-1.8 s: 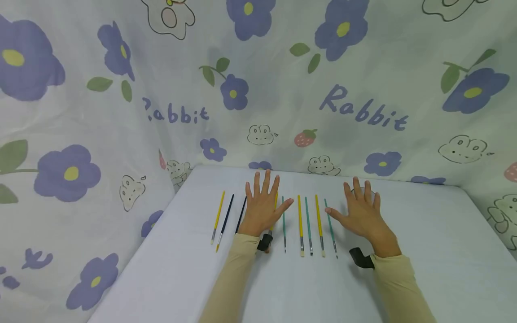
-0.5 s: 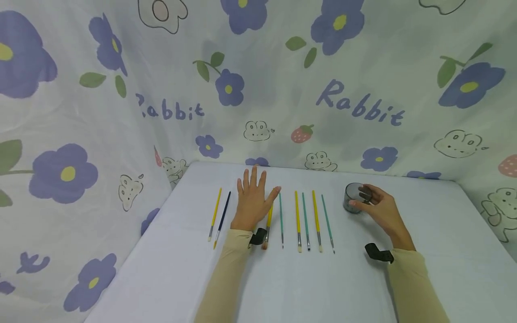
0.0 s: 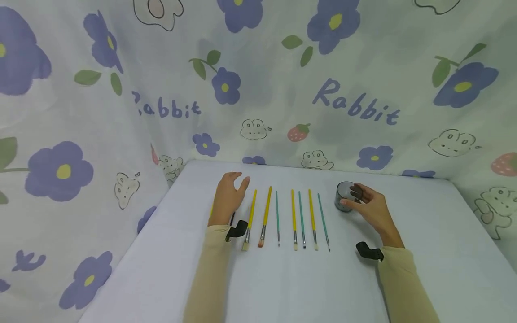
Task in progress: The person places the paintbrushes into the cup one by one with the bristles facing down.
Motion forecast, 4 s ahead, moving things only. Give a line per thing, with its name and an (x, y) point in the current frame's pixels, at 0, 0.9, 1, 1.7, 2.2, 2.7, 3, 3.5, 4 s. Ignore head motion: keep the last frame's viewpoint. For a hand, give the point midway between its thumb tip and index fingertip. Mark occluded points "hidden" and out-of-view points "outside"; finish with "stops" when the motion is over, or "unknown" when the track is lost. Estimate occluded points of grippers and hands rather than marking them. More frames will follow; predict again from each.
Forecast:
thin yellow paintbrush: (212, 212) (212, 212) (212, 212) (217, 212) (216, 213) (211, 214) (209, 204) (222, 192) (245, 178)
left hand: (236, 176) (198, 202) (197, 204) (203, 204) (206, 205) (201, 208) (199, 199) (209, 183) (233, 174)

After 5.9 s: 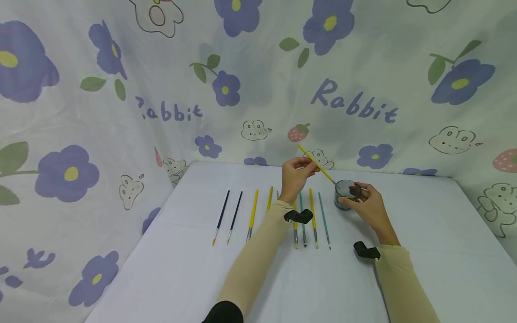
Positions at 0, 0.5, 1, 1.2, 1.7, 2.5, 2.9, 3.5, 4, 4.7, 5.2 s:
thin yellow paintbrush: (319, 167) (329, 174) (335, 182) stops
left hand: (307, 162) (317, 168) (321, 172) (321, 172) (310, 172) (241, 175) (217, 184) (211, 204) (212, 211) (214, 210) (216, 201)

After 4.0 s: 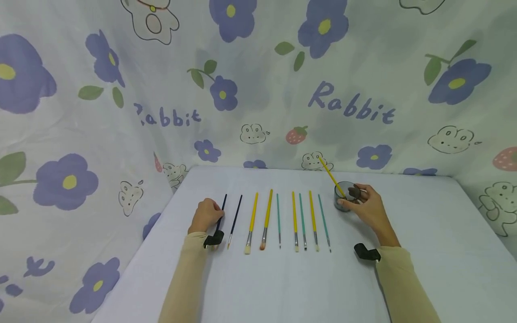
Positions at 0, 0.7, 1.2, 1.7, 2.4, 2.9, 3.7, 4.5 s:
dark blue paintbrush with orange bristles: (220, 221) (221, 223) (228, 215) (243, 203) (259, 190) (276, 181) (302, 173) (321, 177)
left hand: (211, 215) (213, 214) (216, 205) (226, 195) (242, 185) (260, 177) (287, 168) (308, 171)

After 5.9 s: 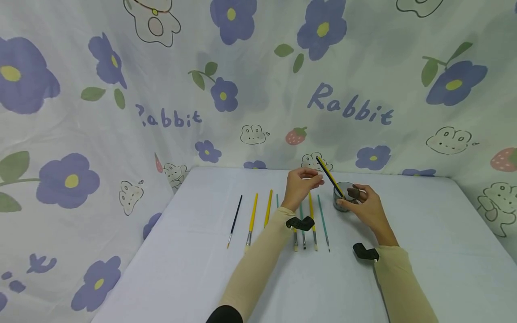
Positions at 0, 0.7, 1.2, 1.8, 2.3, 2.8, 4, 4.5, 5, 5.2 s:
dark blue paintbrush with pale bristles: (234, 222) (234, 222) (234, 222) (234, 222) (235, 220) (234, 222) (240, 207) (251, 193) (269, 184) (275, 180)
left hand: (313, 175) (274, 174) (244, 176) (228, 196) (227, 210) (227, 213) (226, 197) (233, 187) (252, 179) (258, 176)

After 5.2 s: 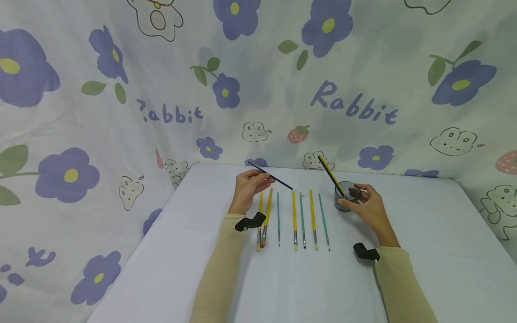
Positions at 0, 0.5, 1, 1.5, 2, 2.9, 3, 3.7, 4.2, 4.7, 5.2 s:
dark blue paintbrush with pale bristles: (276, 179) (292, 173) (307, 171) (318, 173) (325, 178) (333, 183) stops
left hand: (259, 174) (275, 168) (291, 165) (303, 166) (311, 171) (316, 175) (315, 174) (275, 175) (250, 186) (247, 198) (250, 207)

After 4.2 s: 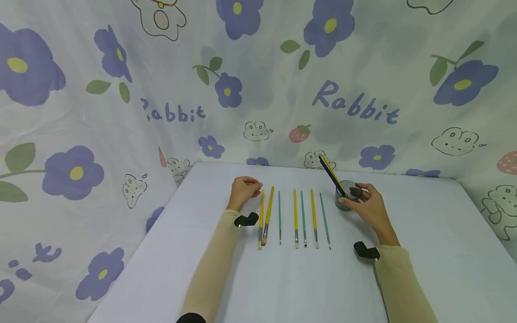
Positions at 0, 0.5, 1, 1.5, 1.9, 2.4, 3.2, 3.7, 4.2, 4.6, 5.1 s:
wide yellow paintbrush with pale bristles: (261, 219) (261, 219) (261, 219) (252, 220) (248, 220) (244, 212) (256, 192) (266, 182) (279, 177) (288, 174) (301, 173)
left hand: (252, 185) (249, 196) (252, 206) (244, 207) (241, 206) (238, 197) (240, 177) (248, 171) (259, 168) (269, 167) (282, 164)

